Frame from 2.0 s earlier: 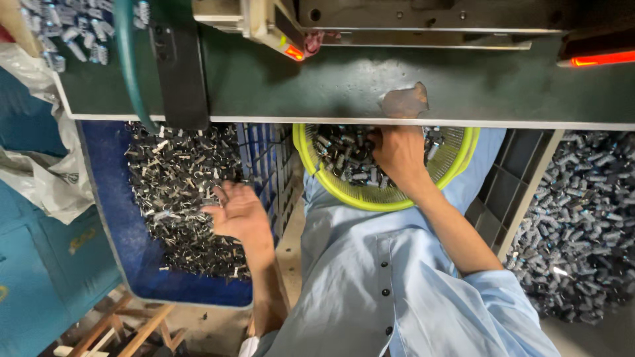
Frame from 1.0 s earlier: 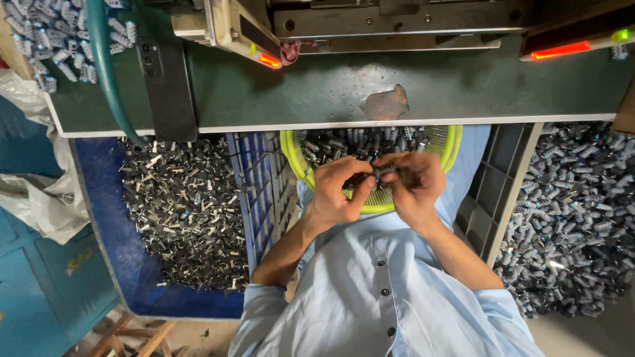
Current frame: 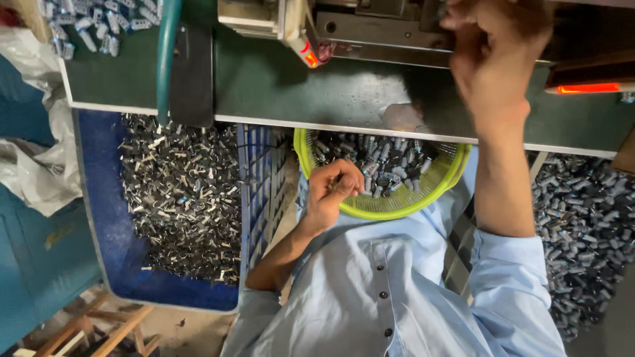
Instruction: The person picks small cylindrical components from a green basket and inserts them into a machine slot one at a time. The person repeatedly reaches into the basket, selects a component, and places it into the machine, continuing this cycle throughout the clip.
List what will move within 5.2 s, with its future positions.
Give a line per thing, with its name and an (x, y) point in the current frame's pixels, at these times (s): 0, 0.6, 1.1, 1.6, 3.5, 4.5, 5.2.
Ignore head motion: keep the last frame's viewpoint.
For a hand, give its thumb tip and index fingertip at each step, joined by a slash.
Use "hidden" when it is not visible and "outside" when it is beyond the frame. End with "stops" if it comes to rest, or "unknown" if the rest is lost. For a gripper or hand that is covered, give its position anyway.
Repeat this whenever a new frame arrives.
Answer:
small grey cylindrical component with blue tip: hidden (377, 171) (417, 156) hidden hidden hidden hidden
left hand: (350, 181)/(355, 189) (371, 174)/(367, 161) (317, 196)/(327, 192) (367, 164)/(360, 159) (350, 176)/(350, 164) (385, 197)/(388, 183) (379, 193)/(391, 188)
right hand: (471, 41)/(456, 33) (390, 175)/(393, 168) (416, 148)/(439, 147) (462, 34)/(448, 26) (464, 48)/(455, 33) (372, 191)/(364, 189) (387, 193)/(368, 189)

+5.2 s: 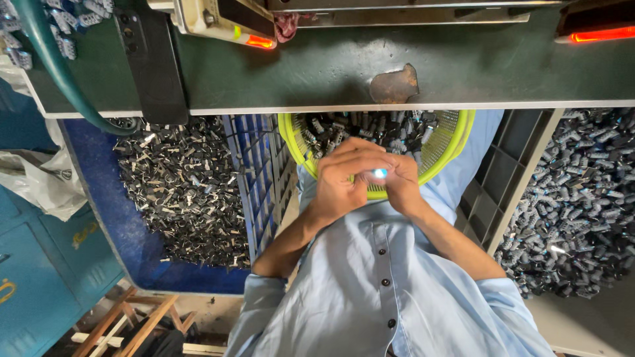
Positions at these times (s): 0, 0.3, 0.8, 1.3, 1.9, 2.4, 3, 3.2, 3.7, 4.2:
small grey cylindrical component with blue tip: hidden hidden hidden hidden (393, 154) (390, 149) (458, 81) (447, 46) outside hidden
left hand: (373, 170)/(385, 165) (380, 167)/(386, 154) (347, 148)/(346, 139) (377, 150)/(379, 143) (393, 156)/(393, 146) (380, 157)/(379, 147) (364, 149)/(373, 140) (363, 149)/(367, 155) (341, 149)/(346, 152) (371, 153)/(364, 136)
right hand: (384, 168)/(365, 165) (381, 160)/(376, 151) unknown

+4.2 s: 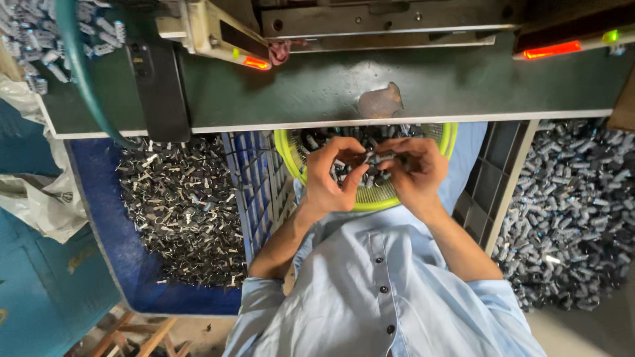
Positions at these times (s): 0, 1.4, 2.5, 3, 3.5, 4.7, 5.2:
small grey cylindrical component with blue tip: hidden hidden (379, 164) (417, 121) hidden hidden hidden
small grey cylindrical component with blue tip: hidden hidden hidden hidden hidden (397, 142) (415, 89)
small black and silver strips: hidden hidden (357, 169) (350, 167) (338, 169) (329, 180) (265, 167)
left hand: (362, 166)/(355, 151) (364, 134)/(362, 133) (366, 172)/(364, 162) (356, 170)/(354, 163) (353, 166)/(355, 167) (338, 179)/(336, 172) (269, 170)/(266, 164)

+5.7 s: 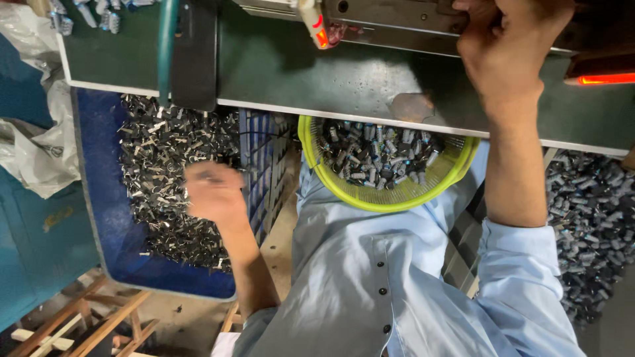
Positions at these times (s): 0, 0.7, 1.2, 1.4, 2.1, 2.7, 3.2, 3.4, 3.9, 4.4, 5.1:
small grey cylindrical component with blue tip: hidden hidden hidden hidden hidden (375, 166) (386, 161) (384, 164) (483, 69) hidden hidden
left hand: (196, 176)/(205, 161) (334, 144)/(335, 136) (367, 168)/(367, 160) (373, 165)/(373, 155) (345, 165)/(356, 174) (358, 171)/(353, 160) (374, 164)/(371, 156) (373, 164)/(369, 157) (358, 172)/(356, 168) (361, 163)/(362, 157) (375, 181)/(375, 154)
right hand: (490, 14)/(468, 13) (374, 160)/(372, 152) (382, 166)/(384, 158) (391, 163)/(402, 158) (480, 27)/(477, 22) (367, 167)/(371, 158) (382, 162)/(401, 156) (384, 165)/(402, 161) (485, 69)/(499, 72) (492, 62)/(476, 50) (394, 167)/(398, 161)

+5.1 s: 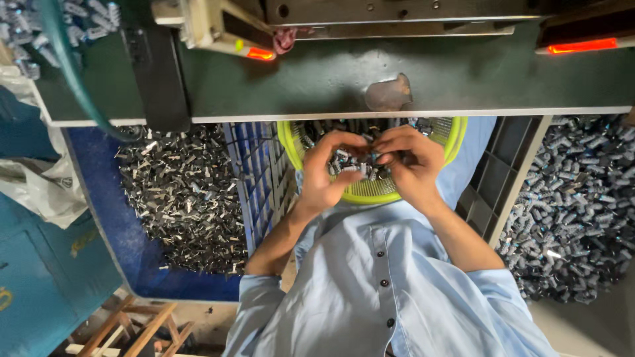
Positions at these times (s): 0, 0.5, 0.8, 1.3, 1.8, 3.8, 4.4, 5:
small grey cylindrical component with blue tip: (374, 156) (379, 157) (404, 127) hidden hidden hidden hidden hidden
left hand: (361, 175)/(356, 147) (365, 171)/(361, 165) (340, 161)/(337, 153) (316, 169)/(337, 176) (333, 171)/(350, 177) (403, 129)/(386, 133) (393, 143)/(397, 131) (380, 152)/(386, 141)
right hand: (382, 155)/(385, 149) (377, 154)/(399, 145) (401, 119)/(421, 116) unknown

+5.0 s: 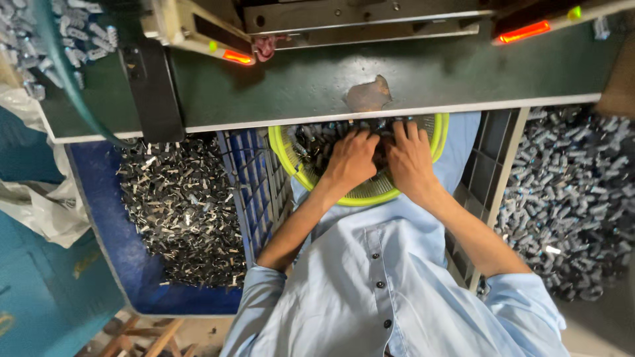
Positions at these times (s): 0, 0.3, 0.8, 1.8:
small grey cylindrical component with blue tip: hidden (376, 167) (380, 152) hidden
left hand: (370, 155)/(375, 144) (368, 168)/(368, 159) (359, 178)/(361, 171) (334, 165)/(325, 158)
right hand: (390, 151)/(389, 142) (390, 167)/(385, 157) (382, 148)/(399, 141) unknown

